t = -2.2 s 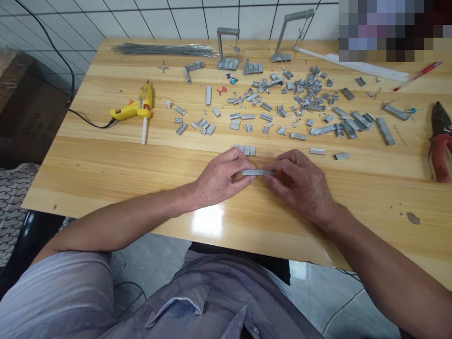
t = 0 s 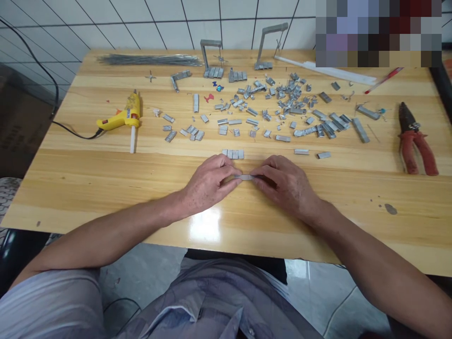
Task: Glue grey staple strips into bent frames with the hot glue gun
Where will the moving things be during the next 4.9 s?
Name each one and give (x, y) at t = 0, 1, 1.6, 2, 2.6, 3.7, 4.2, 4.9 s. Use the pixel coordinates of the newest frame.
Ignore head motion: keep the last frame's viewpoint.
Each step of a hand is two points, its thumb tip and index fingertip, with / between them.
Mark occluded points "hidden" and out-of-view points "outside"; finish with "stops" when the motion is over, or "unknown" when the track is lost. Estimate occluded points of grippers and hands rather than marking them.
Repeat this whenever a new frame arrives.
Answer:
long grey staple strip: (245, 177) (245, 177) (252, 181) (248, 186) (247, 174) (244, 175) (243, 176) (243, 185)
left hand: (239, 179)/(241, 176) (246, 182)/(246, 176) (243, 178)/(245, 176) (247, 179)/(250, 176) (247, 182)/(249, 170) (246, 183)/(245, 176) (241, 180)/(244, 174) (239, 189)/(238, 186)
right hand: (255, 177)/(252, 176) (253, 178)/(245, 180) (254, 175)/(247, 178) (250, 188)/(251, 190) (248, 182)/(248, 178) (253, 177)/(249, 177) (255, 178)/(249, 178) (257, 187)/(254, 185)

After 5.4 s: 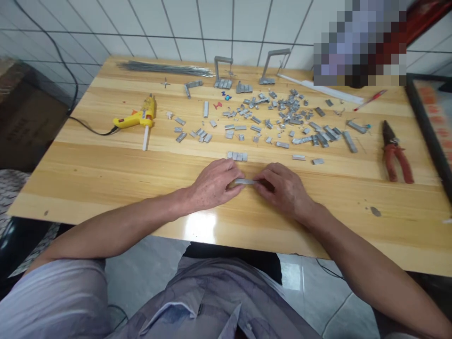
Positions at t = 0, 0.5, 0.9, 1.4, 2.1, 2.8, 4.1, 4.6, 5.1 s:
long grey staple strip: (245, 182) (247, 182) (245, 178) (244, 176) (241, 176) (247, 175) (245, 175) (255, 184) (348, 162)
left hand: (242, 183)/(240, 181) (244, 182)/(246, 175) (244, 180)/(247, 175) (241, 179)/(243, 172) (232, 164)/(232, 170) (247, 176)/(243, 177) (246, 181)/(248, 175) (249, 185)/(247, 179) (246, 181)/(245, 180)
right hand: (255, 181)/(253, 182) (266, 173)/(270, 185) (258, 175)/(259, 177) (258, 173)/(255, 174) (282, 158)/(281, 172) (271, 160)/(271, 170) (255, 179)/(254, 177) (264, 185)/(263, 185) (349, 167)/(350, 169)

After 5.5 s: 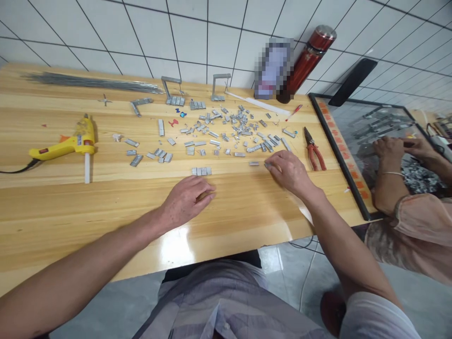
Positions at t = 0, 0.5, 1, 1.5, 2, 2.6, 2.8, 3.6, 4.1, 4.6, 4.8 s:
short grey staple strip: (268, 165) (236, 182) (234, 181) (234, 181) (237, 182) (209, 196) (209, 195) (211, 196) (209, 195) (201, 181) (201, 180)
short grey staple strip: (254, 163) (254, 163) (254, 163) (247, 180) (244, 182) (230, 192) (226, 193) (221, 193) (219, 193) (212, 194) (209, 192)
left hand: (213, 194)/(213, 194) (211, 189)/(211, 192) (201, 176)/(201, 179) (216, 188)/(215, 188) (235, 182)/(232, 183) (211, 197)/(212, 195) (211, 195)/(212, 194) (212, 197)/(213, 194) (208, 195)/(210, 192) (201, 184)/(205, 177) (201, 183)/(202, 175)
right hand: (270, 165)/(266, 164) (238, 182)/(236, 184) (263, 166)/(260, 160) (254, 178)/(254, 182) (250, 184)/(247, 183) (233, 192)/(230, 191) (229, 192)/(225, 190) (229, 192)/(224, 192) (224, 193)/(220, 195) (217, 188)/(213, 191) (212, 185)/(207, 179)

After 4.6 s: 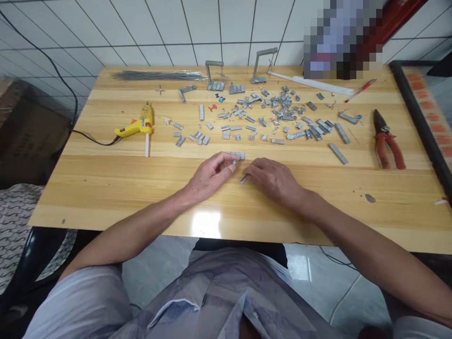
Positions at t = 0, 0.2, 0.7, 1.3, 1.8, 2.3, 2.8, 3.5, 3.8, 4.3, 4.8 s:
short grey staple strip: (234, 163) (235, 162) (254, 168) hidden hidden hidden (249, 178) (252, 178) (251, 176) (250, 178) (248, 172)
left hand: (235, 166)/(238, 160) (235, 165)/(236, 159) (240, 181)/(247, 171) (248, 184)/(247, 173) (243, 186)/(235, 181) (239, 181)/(237, 181) (240, 180)/(239, 181) (241, 182)/(242, 179) (240, 179)/(241, 178) (246, 181)/(242, 177) (244, 179)/(238, 175)
right hand: (249, 174)/(245, 177) (245, 169)/(240, 163) (257, 170)/(252, 168) (248, 179)/(248, 180) (243, 182)/(243, 183) (255, 178)/(251, 172) (252, 179)/(248, 179) (260, 177)/(253, 172) (258, 176)/(253, 176) (248, 181)/(243, 175) (254, 169)/(248, 169)

